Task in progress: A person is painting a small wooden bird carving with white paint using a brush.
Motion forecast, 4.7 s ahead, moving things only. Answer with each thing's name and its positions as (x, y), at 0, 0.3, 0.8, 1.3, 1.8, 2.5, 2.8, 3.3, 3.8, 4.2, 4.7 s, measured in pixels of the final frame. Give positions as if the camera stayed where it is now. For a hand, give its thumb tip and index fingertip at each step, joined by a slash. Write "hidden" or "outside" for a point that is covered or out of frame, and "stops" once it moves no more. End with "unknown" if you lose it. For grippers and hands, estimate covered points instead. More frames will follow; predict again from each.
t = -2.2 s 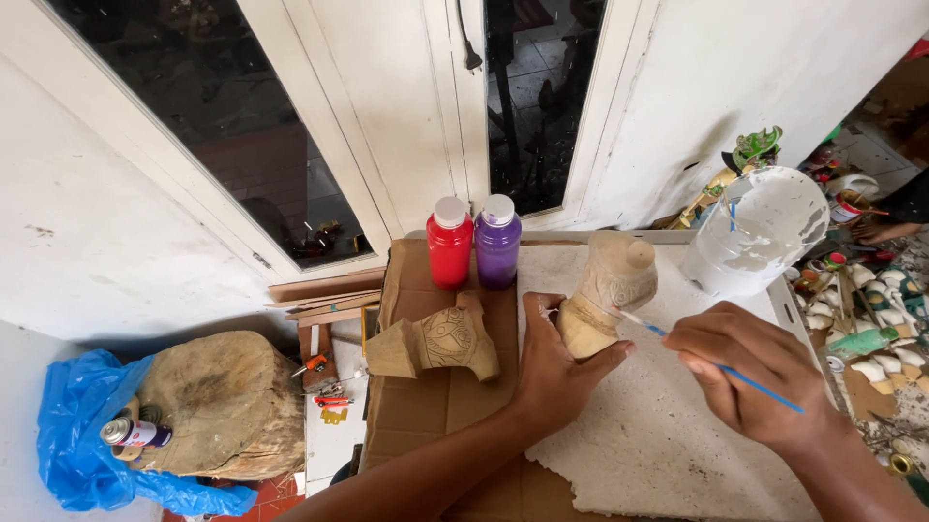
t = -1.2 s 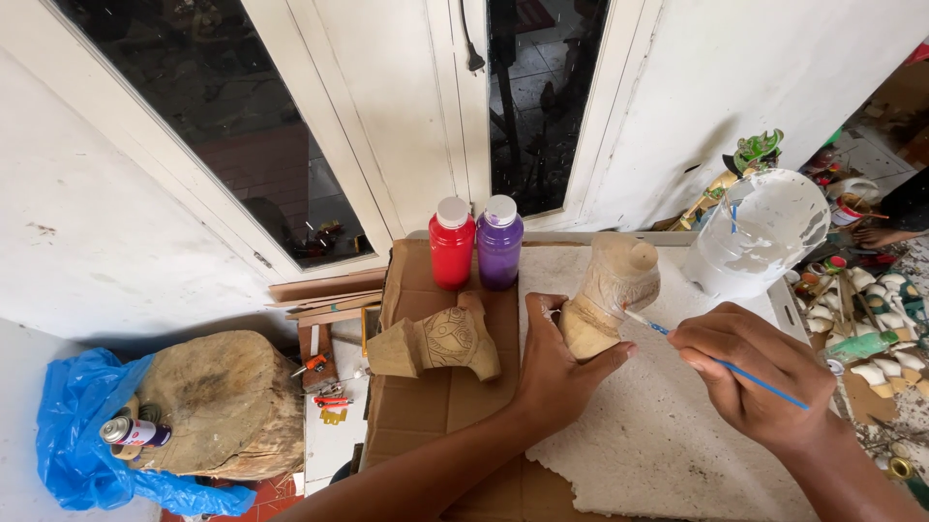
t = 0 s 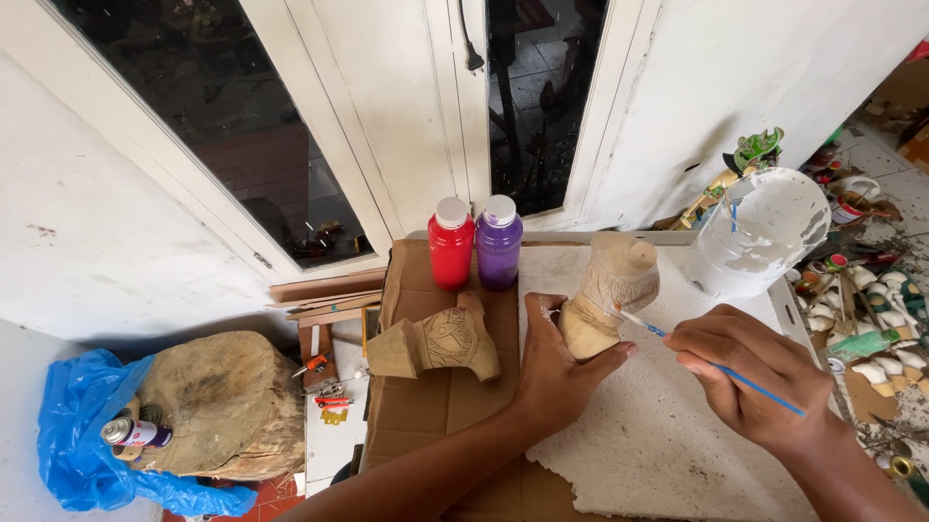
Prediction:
thin blue paintbrush: (713, 361) (737, 358) (733, 353) (728, 354) (716, 357) (711, 357) (702, 352) (738, 335) (735, 336) (729, 343) (736, 353)
right hand: (689, 358)/(676, 339) (713, 353)/(697, 329) (710, 344)/(686, 333) (704, 348)/(682, 331) (697, 352)/(675, 335) (694, 357)/(671, 339) (691, 352)/(662, 333) (716, 331)/(692, 310) (717, 328)/(691, 313) (709, 341)/(687, 334) (714, 351)/(692, 333)

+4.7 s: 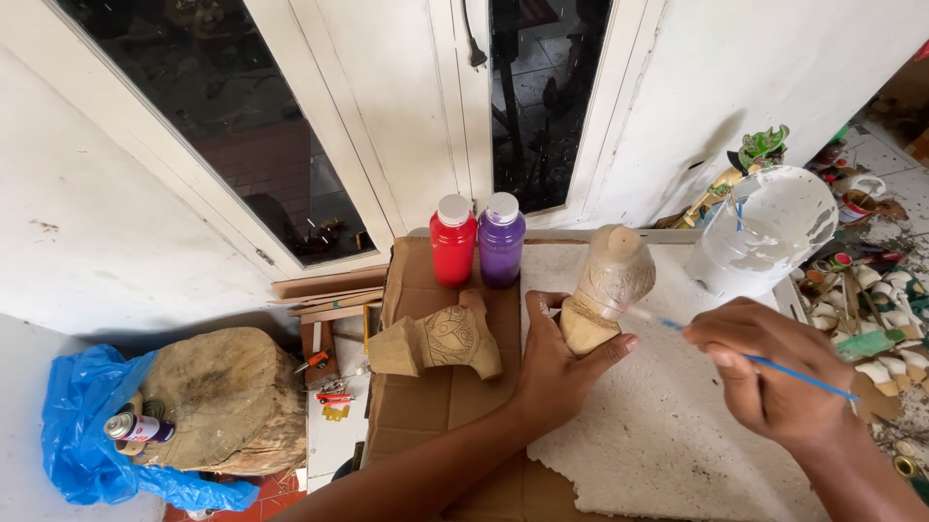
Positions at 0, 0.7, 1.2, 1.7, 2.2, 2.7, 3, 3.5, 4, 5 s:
thin blue paintbrush: (740, 352) (741, 343) (709, 357) (744, 354) (718, 351) (718, 351) (717, 346) (716, 346) (719, 350) (736, 338)
left hand: (631, 339)/(572, 308) (633, 342)/(569, 307) (633, 342)/(569, 309) (635, 345)/(570, 309) (633, 346)/(570, 310) (621, 349)/(563, 302) (616, 347)/(561, 300) (613, 345)/(560, 298) (607, 350)/(566, 299) (615, 349)/(563, 299)
right hand: (718, 350)/(696, 332) (720, 333)/(696, 318) (685, 350)/(675, 331) (714, 351)/(695, 328) (696, 348)/(679, 337) (694, 345)/(680, 329) (691, 335)/(682, 325) (691, 334)/(685, 328) (692, 340)/(681, 332) (712, 336)/(694, 314)

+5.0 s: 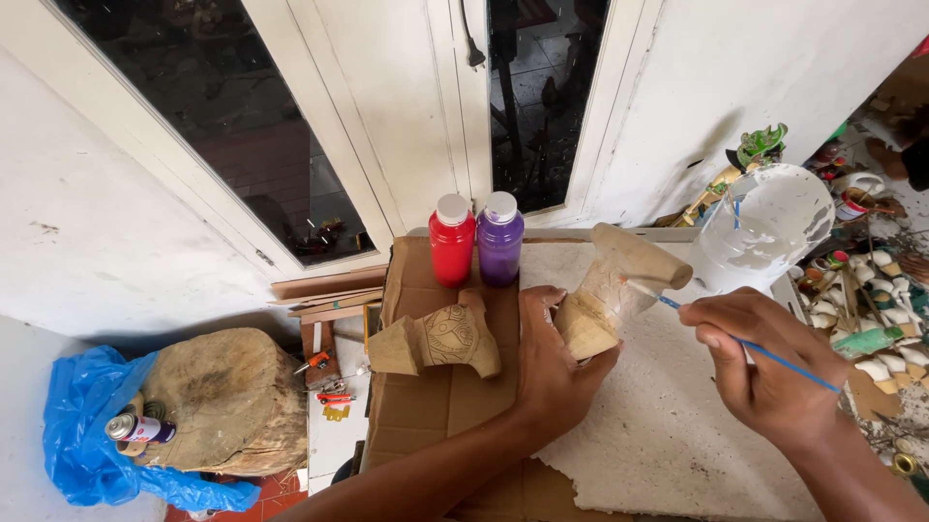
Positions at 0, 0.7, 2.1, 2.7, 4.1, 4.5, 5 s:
wooden carving with white paint: (611, 290) (603, 285) (586, 276) stops
thin blue paintbrush: (732, 335) (738, 347) (727, 342) (738, 336) (751, 332) stops
left hand: (612, 347)/(561, 297) (623, 339)/(564, 302) (588, 311)/(598, 307) (590, 316)/(592, 296) (594, 318)/(588, 296) stops
right hand: (708, 333)/(690, 311) (715, 337)/(691, 326) (707, 338)/(682, 314) (723, 331)/(688, 307) (735, 322)/(696, 304) (736, 317)/(698, 298) (733, 326)/(693, 304)

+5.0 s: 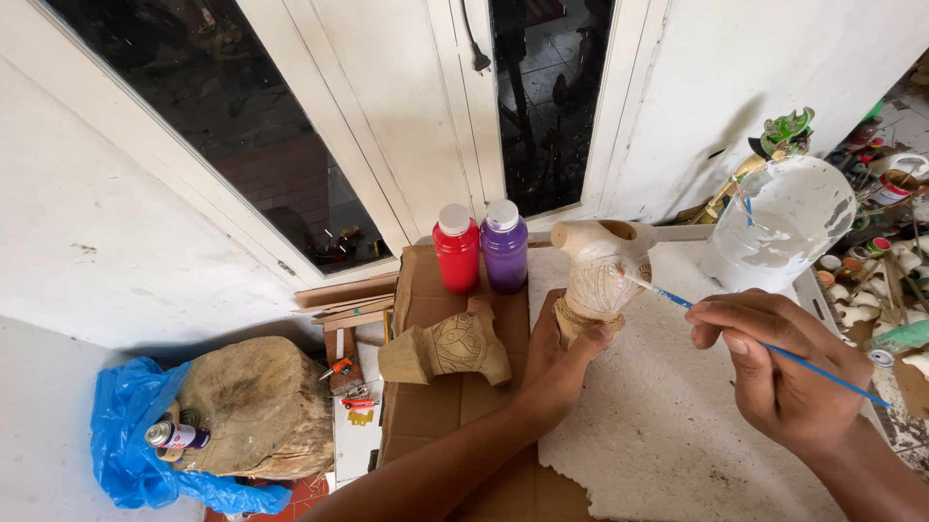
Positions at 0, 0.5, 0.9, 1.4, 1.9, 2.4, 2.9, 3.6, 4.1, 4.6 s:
thin blue paintbrush: (755, 341) (766, 342) (769, 337) (875, 215) (863, 209) (864, 209) (916, 258) (765, 345) (758, 338) (748, 349)
right hand: (741, 332)/(700, 309) (746, 335)/(706, 312) (752, 325)/(711, 306) outside/(905, 227) (832, 207)/(839, 228) (832, 206)/(844, 235) outside/(909, 258) (739, 339)/(721, 316) (737, 332)/(713, 311) (725, 348)/(703, 326)

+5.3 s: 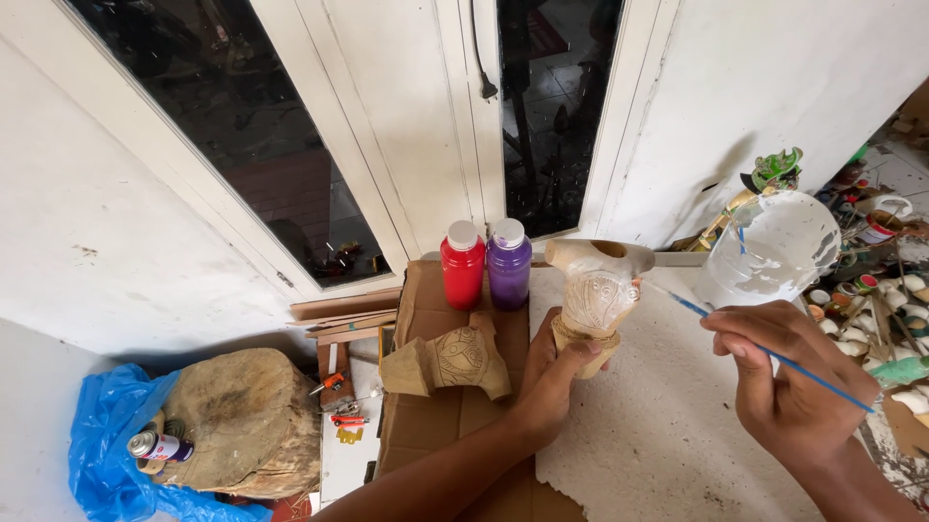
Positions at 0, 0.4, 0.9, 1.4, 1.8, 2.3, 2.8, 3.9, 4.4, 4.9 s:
wooden carving with white paint: (595, 303) (595, 302) (603, 309) (604, 308) (604, 307) (605, 309) (606, 312) (608, 314) (613, 318) (616, 317)
thin blue paintbrush: (756, 345) (765, 349) (796, 339) (783, 350) (785, 360) (798, 347) (806, 337) (808, 351) (812, 366) (817, 358)
left hand: (593, 346)/(595, 327) (590, 346)/(594, 329) (591, 357)/(598, 332) (588, 355)/(592, 329) (585, 353)/(587, 328) (588, 356)/(588, 330) (588, 358)/(584, 335) (595, 360)/(587, 327) (606, 363)/(591, 323) (609, 361)/(593, 317)
right hand: (742, 335)/(716, 317) (746, 342)/(715, 326) (790, 327)/(758, 319) (762, 345)/(731, 324) (761, 352)/(730, 336) (785, 333)/(749, 327) (797, 324)/(763, 322) (798, 337)/(758, 332) (792, 353)/(763, 344) (799, 344)/(765, 337)

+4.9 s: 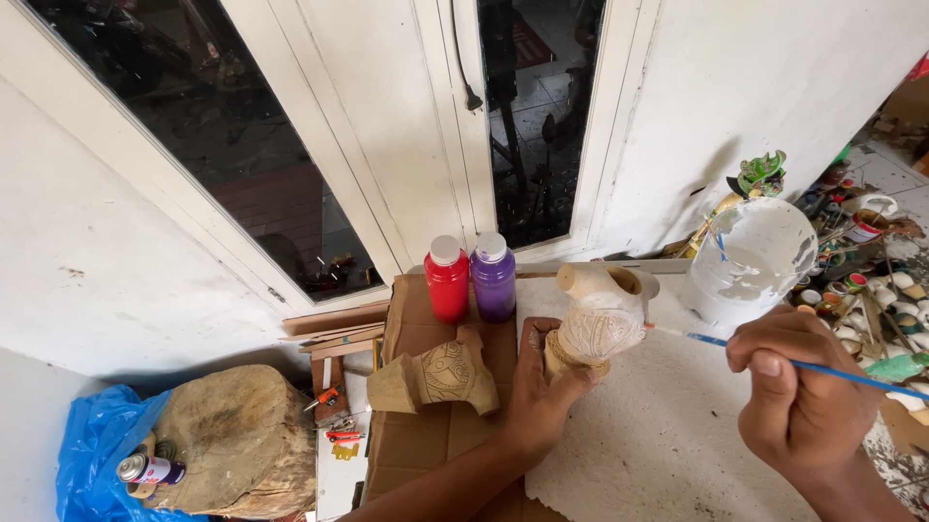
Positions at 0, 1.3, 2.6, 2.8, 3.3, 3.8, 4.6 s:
thin blue paintbrush: (790, 362) (783, 354) (780, 331) (781, 341) (777, 334) (779, 321) (774, 353)
left hand: (591, 371)/(575, 327) (586, 366)/(567, 315) (572, 362)/(570, 341) stops
right hand: (771, 349)/(741, 343) (758, 341)/(728, 339) (753, 320)/(736, 335) (758, 331)/(731, 329) (758, 325)/(746, 357) (766, 309)/(743, 319) (751, 341)/(723, 334)

